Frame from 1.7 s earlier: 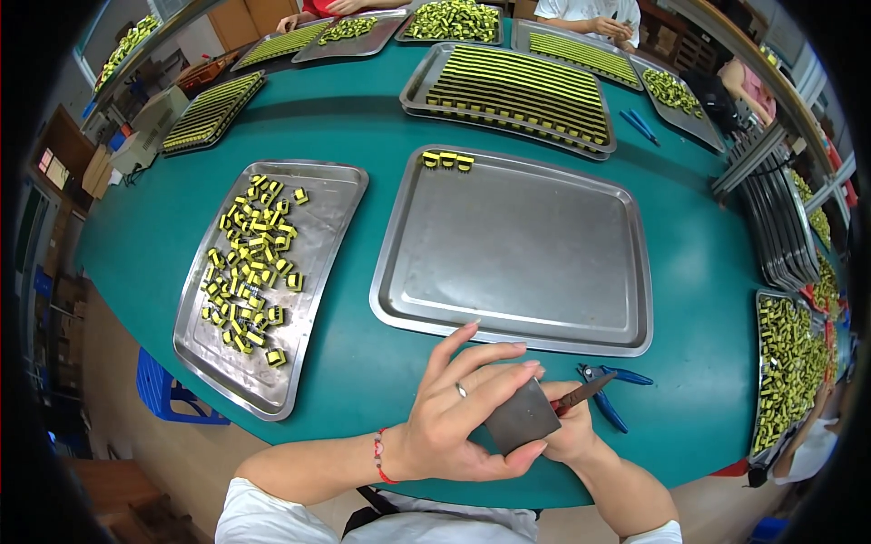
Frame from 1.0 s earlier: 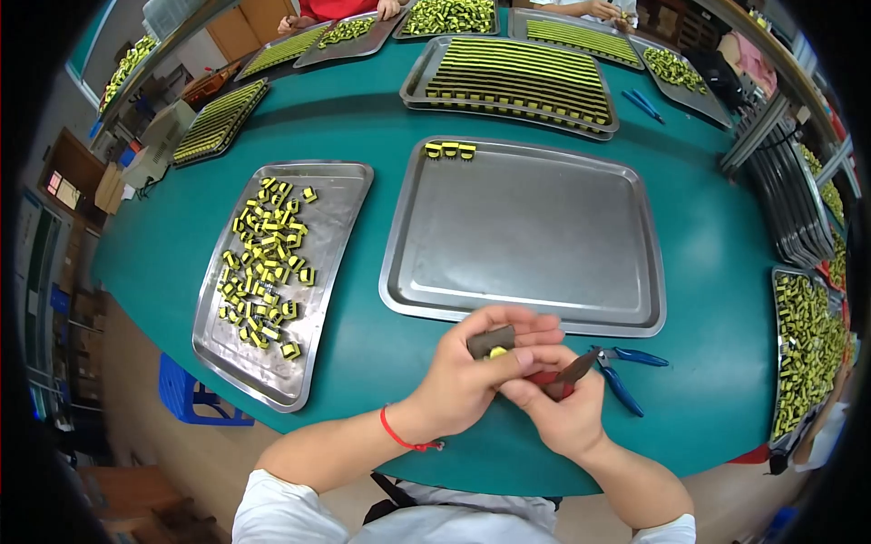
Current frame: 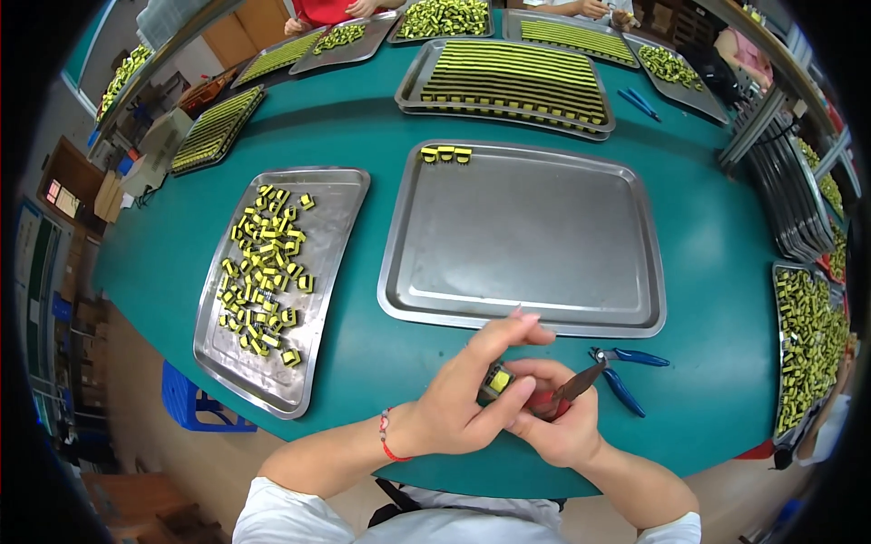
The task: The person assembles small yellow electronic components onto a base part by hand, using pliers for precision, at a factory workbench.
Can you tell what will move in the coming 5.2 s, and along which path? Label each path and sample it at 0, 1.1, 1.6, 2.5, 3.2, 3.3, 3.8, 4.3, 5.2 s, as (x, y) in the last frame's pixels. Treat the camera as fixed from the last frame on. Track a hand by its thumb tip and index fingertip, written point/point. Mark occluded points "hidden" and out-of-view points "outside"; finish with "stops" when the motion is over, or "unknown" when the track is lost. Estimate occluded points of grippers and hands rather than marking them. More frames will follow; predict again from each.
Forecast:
red-handled needle-nose pliers: (566, 392) (568, 391) (585, 364) (588, 369) (580, 366) (579, 367) (579, 371) (596, 407) (600, 376)
dark gray square plate: (489, 385) (508, 385) (484, 376) (477, 356) (468, 348) (468, 349) (470, 351) (473, 357) (470, 376)
small yellow and black transformer: (498, 381) (520, 378) (538, 373) (547, 384) (546, 371) (546, 371) (542, 384) (548, 384) (510, 359)
left hand: (516, 382)/(524, 311) (533, 384)/(555, 338) (532, 389)/(535, 339) (441, 311)/(524, 313) (450, 306)/(506, 309) (448, 304)/(505, 309) (440, 301)/(507, 310) (449, 310)/(519, 322) (522, 372)/(524, 328)
right hand: (502, 417)/(509, 371) (509, 396)/(522, 362) (559, 380)/(523, 359) (568, 402)/(535, 360) (567, 376)/(517, 359) (569, 375)/(516, 362) (562, 390)/(512, 371) (531, 409)/(563, 363) (555, 396)/(574, 363)

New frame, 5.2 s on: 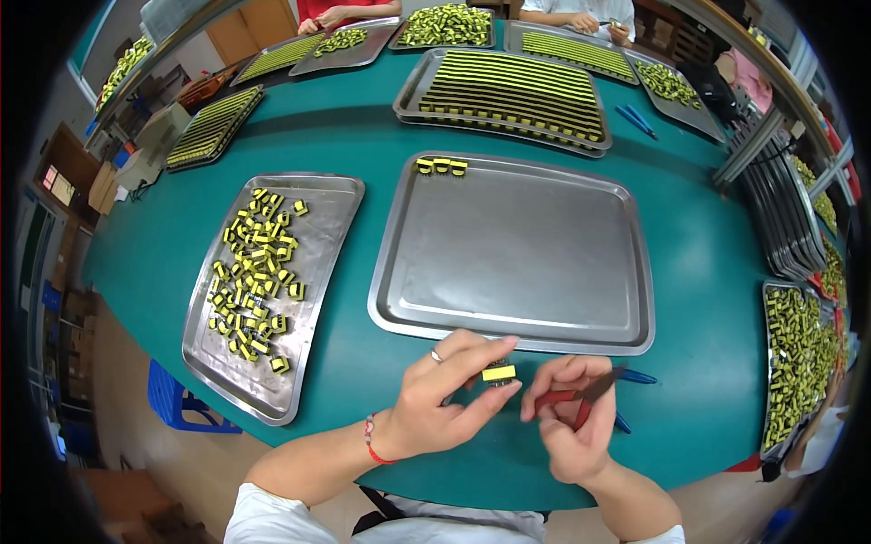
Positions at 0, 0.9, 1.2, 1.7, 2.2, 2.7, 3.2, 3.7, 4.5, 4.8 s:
red-handled needle-nose pliers: (588, 393) (514, 429) (515, 423) (517, 420) (510, 422) (544, 415) (541, 398) (540, 418) (536, 420) (534, 416)
dark gray square plate: (459, 390) hidden hidden hidden (456, 400) (450, 377) (473, 387) (475, 389) (488, 388) (485, 390)
small yellow and black transformer: (499, 374) (505, 391) (504, 381) (503, 376) (500, 374) (488, 358) (506, 377) (498, 393) stops
left hand: (511, 388)/(514, 345) (498, 386)/(520, 366) (491, 386)/(514, 359) (497, 381)/(516, 353) (502, 378)/(513, 349) (495, 372)/(498, 344) (515, 382)/(519, 371) (456, 364)/(529, 350) (483, 373)/(536, 359) (481, 364)/(537, 360)
right hand: (542, 411)/(563, 380) (519, 474)/(493, 468) (518, 465)/(496, 458) (522, 464)/(497, 456) (523, 474)/(491, 464) (515, 451)/(505, 428) (501, 394)/(527, 370) (495, 411)/(504, 376) stops

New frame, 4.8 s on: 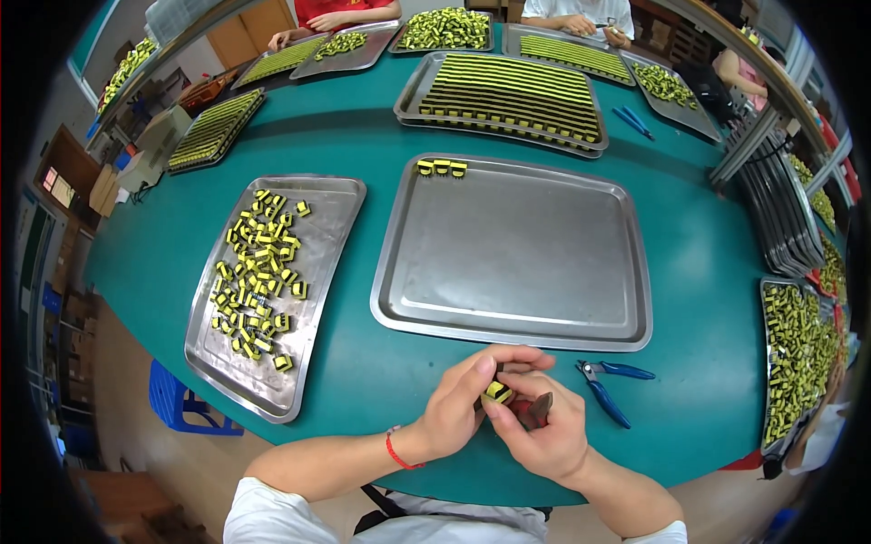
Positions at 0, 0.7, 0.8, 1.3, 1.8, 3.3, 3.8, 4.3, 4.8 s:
red-handled needle-nose pliers: (535, 411) (542, 405) (548, 400) (572, 396) (556, 411) (556, 414) (573, 386) (652, 290) (605, 211)
dark gray square plate: (487, 384) (483, 378) (484, 378) (467, 383) hidden (491, 402) (471, 374) hidden hidden
small yellow and black transformer: (497, 392) (492, 376) (489, 375) (470, 395) (484, 404) (512, 403) (552, 377) (625, 318) (582, 241)
left hand: (483, 358)/(538, 354) (471, 324)/(535, 328) (479, 328)/(531, 328) (506, 384)/(513, 332) (515, 396)/(533, 347) (485, 378)/(517, 352) (505, 361)/(511, 350) (535, 378)/(536, 372) (425, 183)/(427, 170)
right hand: (495, 406)/(504, 376) (509, 394)/(511, 360) (519, 389)/(516, 359) (525, 396)/(531, 377) (505, 425)/(503, 388) (502, 421)/(511, 390) (528, 375)/(560, 351) (603, 289)/(614, 266) (568, 232)/(582, 232)

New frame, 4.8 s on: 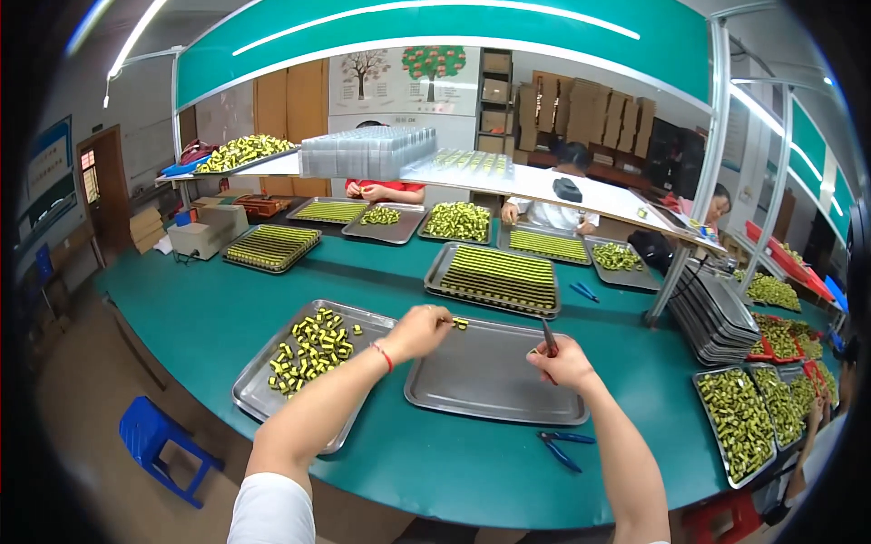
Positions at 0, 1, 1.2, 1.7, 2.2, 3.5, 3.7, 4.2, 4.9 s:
red-handled needle-nose pliers: (551, 344) (476, 324) (475, 325) (474, 324) (474, 321) (472, 464) (482, 451) (517, 406) (489, 465)
dark gray square plate: hidden hidden hidden hidden hidden hidden (410, 388) (454, 418) (458, 434)
small yellow and black transformer: (533, 354) (474, 329) stops
small yellow and black transformer: hidden hidden hidden hidden hidden (340, 365) (433, 373) (477, 402) (479, 422)
left hand: (449, 326)/(449, 320) (447, 333)/(454, 321) (446, 333)/(449, 321) (449, 335)/(449, 324) (449, 332)/(452, 322) (348, 378)/(346, 366) (419, 372)/(425, 371) (472, 407)/(477, 407) (487, 439)/(485, 417)
right hand: (529, 357)/(538, 358) (472, 338)/(480, 331) (471, 340)/(479, 332) (471, 338)/(480, 332) (471, 336)/(481, 329) (467, 478)/(457, 460) (477, 468)/(465, 445) (497, 430)/(496, 406) (497, 494)/(475, 480)

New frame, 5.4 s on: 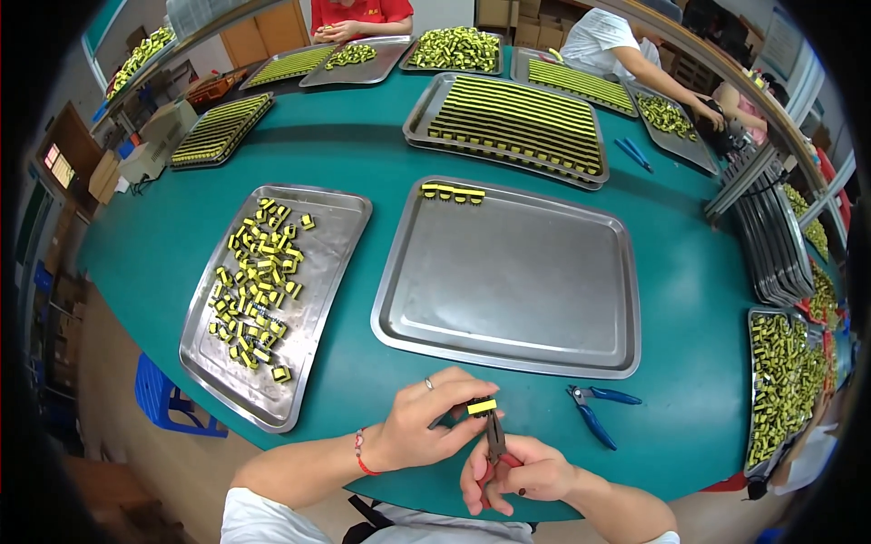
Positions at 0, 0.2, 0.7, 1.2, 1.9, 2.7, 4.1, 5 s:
red-handled needle-nose pliers: (497, 446) (501, 449) (496, 455) (502, 441) (497, 435) (495, 426) (519, 433) (497, 442)
dark gray square plate: (449, 415) (449, 413) (448, 422) (455, 418) (459, 409) (460, 403) (486, 407) (457, 415)
small yellow and black transformer: (482, 407) (483, 406) (482, 411) (490, 405) (488, 398) (490, 390) (510, 397) (489, 406)
left hand: (487, 413)/(492, 386) (488, 415)/(493, 386) (491, 420)/(492, 390) (480, 413)/(498, 385) (487, 407)/(499, 382) (485, 398)/(495, 374) (499, 407)/(510, 383) (486, 413)/(498, 388)
right hand: (501, 488)/(476, 474) (509, 491)/(485, 480) (508, 496)/(478, 484) (513, 484)/(487, 470) (499, 477)/(481, 463) (495, 470)/(470, 451) (512, 465)/(497, 456) (501, 476)/(475, 467)

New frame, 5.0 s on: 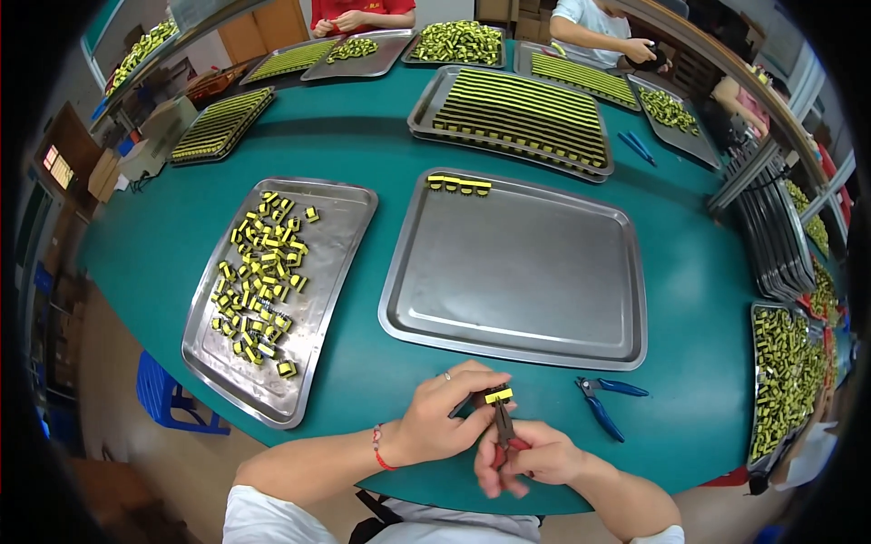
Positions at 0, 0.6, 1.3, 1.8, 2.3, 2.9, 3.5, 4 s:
red-handled needle-nose pliers: (505, 432) (514, 437) (564, 416) (532, 424) (529, 421) (526, 423) (525, 414) (514, 412)
dark gray square plate: (465, 405) (457, 388) (467, 380) (482, 404) stops
small yellow and black transformer: (498, 396) (486, 377) (529, 397) (497, 414) (495, 411) (494, 410) (490, 397) (491, 396)
left hand: (495, 404)/(507, 378) (493, 392)/(493, 370) (432, 327)/(505, 332) (478, 384)/(536, 376) (479, 382)/(535, 377) (494, 374)/(536, 372) (470, 339)/(526, 353) (480, 340)/(523, 355)
right hand: (510, 467)/(484, 459) (500, 466)/(480, 457) (521, 416)/(533, 380) (491, 430)/(507, 400) (491, 428)/(504, 400) (485, 426)/(504, 401) (503, 413)/(500, 382) (510, 408)/(505, 389)

